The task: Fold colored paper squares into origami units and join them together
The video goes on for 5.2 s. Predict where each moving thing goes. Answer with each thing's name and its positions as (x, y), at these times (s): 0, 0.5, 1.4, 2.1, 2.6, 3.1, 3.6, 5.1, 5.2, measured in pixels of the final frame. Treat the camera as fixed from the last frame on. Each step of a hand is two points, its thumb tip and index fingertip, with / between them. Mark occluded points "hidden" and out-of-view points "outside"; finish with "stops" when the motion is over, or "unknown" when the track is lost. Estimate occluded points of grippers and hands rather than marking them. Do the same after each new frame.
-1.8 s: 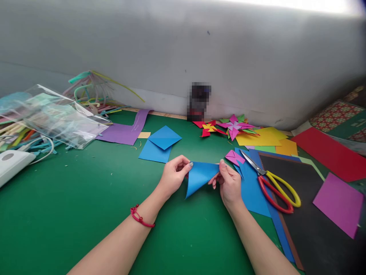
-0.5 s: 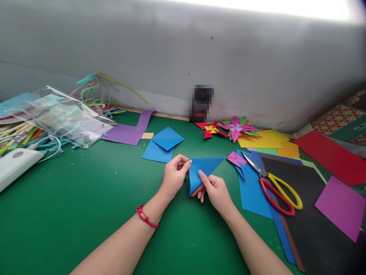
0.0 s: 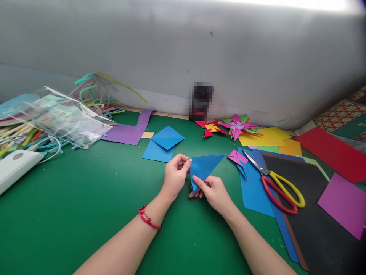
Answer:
blue folded paper triangle: (202, 168) (200, 164) (196, 161) (196, 160) (201, 168) (205, 173) (207, 171) (203, 173) (203, 173)
left hand: (192, 160)/(190, 164) (190, 158)/(188, 163) (186, 156)/(185, 160) (185, 155)/(183, 160) (193, 159)/(190, 164) (197, 163)/(193, 167) (200, 163)/(197, 169) (202, 166)/(192, 172) (202, 166)/(193, 172)
right hand: (194, 178)/(193, 193) (192, 182)/(192, 189) (191, 185)/(193, 194) (190, 186)/(193, 196) (205, 171)/(207, 190) (201, 173)/(201, 195) (203, 169)/(202, 193) (226, 162)/(212, 159) (227, 161)/(211, 160)

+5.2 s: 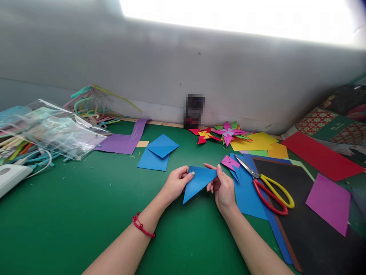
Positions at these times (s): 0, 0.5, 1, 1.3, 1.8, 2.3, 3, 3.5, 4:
blue folded paper triangle: (197, 180) (197, 180) (203, 169) (203, 170) (202, 171) (204, 173) (199, 171) (201, 172) (202, 173)
left hand: (196, 173)/(187, 179) (195, 173)/(187, 180) (199, 177)/(199, 184) (200, 178)/(200, 185) (201, 182)/(201, 186) (202, 187)/(203, 194) (200, 182)/(202, 189) stops
right hand: (219, 167)/(205, 166) (224, 167)/(205, 170) (214, 167)/(205, 181) (203, 172)/(204, 188) (203, 173)/(205, 191) (207, 171)/(207, 191) (216, 167)/(209, 173) (221, 165)/(216, 181) (226, 164)/(214, 169)

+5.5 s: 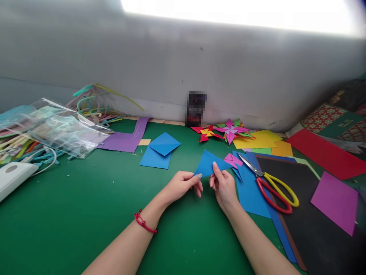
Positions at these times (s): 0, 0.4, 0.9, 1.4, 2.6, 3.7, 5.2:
left hand: (202, 175)/(204, 191) (203, 178)/(204, 189) (199, 171)/(204, 190) (203, 180)/(206, 192) (203, 178)/(204, 195) (202, 178)/(205, 193) (203, 184)/(204, 196)
right hand: (214, 165)/(215, 178) (210, 167)/(209, 182) (206, 170)/(205, 182) (212, 166)/(210, 180) (219, 165)/(212, 181) (212, 166)/(208, 187) (207, 169)/(209, 185)

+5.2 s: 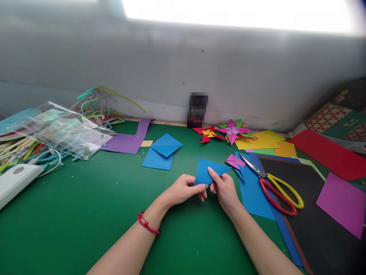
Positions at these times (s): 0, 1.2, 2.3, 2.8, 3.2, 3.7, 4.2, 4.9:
blue folded paper triangle: (208, 170) (214, 165) (208, 167) (206, 169) (207, 169) (210, 179) stops
left hand: (206, 186)/(207, 198) (210, 186)/(211, 194) (205, 178)/(207, 191) (203, 176)/(206, 179) (204, 176)/(205, 180) (200, 170)/(201, 184) (198, 170)/(197, 181) (200, 171)/(195, 181)
right hand: (210, 170)/(212, 187) (215, 167)/(217, 181) (211, 170)/(210, 189) (228, 165)/(214, 174) (232, 163)/(218, 159) (214, 170)/(216, 181) (214, 168)/(212, 177) (213, 167)/(210, 163)

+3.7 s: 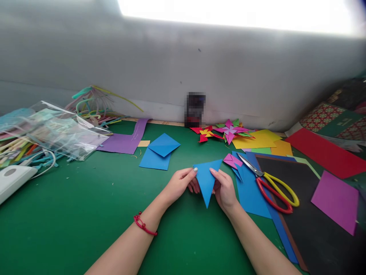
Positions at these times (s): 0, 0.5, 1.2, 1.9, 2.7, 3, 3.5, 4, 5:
blue folded paper triangle: (208, 178) (207, 176) (208, 178) (209, 176) (210, 171) (212, 172) (210, 173) (210, 173) (213, 168)
left hand: (197, 169)/(198, 183) (196, 169)/(194, 180) (197, 171)/(192, 180) (196, 169)/(193, 179) (195, 169)/(195, 177) (198, 172)/(198, 180) (196, 171)/(198, 177) (196, 172)/(198, 179) (194, 168)/(199, 174)
right hand: (211, 169)/(213, 180) (211, 167)/(209, 176) (211, 166)/(208, 162) (214, 167)/(212, 167) (215, 165)/(212, 163) (217, 164)/(215, 166) (215, 165)/(213, 167) (215, 166)/(212, 170) (215, 165)/(212, 171)

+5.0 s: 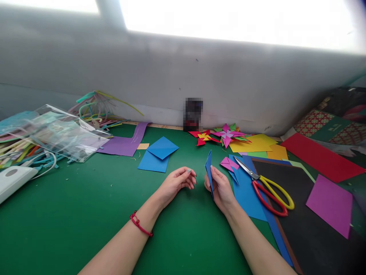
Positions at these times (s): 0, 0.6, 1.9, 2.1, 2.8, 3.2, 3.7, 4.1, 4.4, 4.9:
blue folded paper triangle: (210, 171) (200, 179) (201, 196) (201, 196) (202, 194) (199, 194) (199, 194) (198, 188) (204, 175) (201, 172)
left hand: (191, 170)/(196, 176) (195, 174)/(198, 184) (200, 186)/(200, 197) (200, 186)/(202, 197) (201, 183)/(203, 193) (202, 190)/(200, 197) (202, 190)/(201, 197) (198, 178)/(202, 190) (201, 182)/(203, 194) (196, 173)/(198, 179)
right hand: (212, 168)/(209, 174) (206, 172)/(203, 179) (215, 169)/(203, 171) (215, 169)/(202, 170) (214, 167)/(203, 167) (214, 168)/(204, 170) (215, 168)/(206, 172) (205, 171)/(201, 173) (214, 166)/(212, 175) (200, 175)/(202, 181)

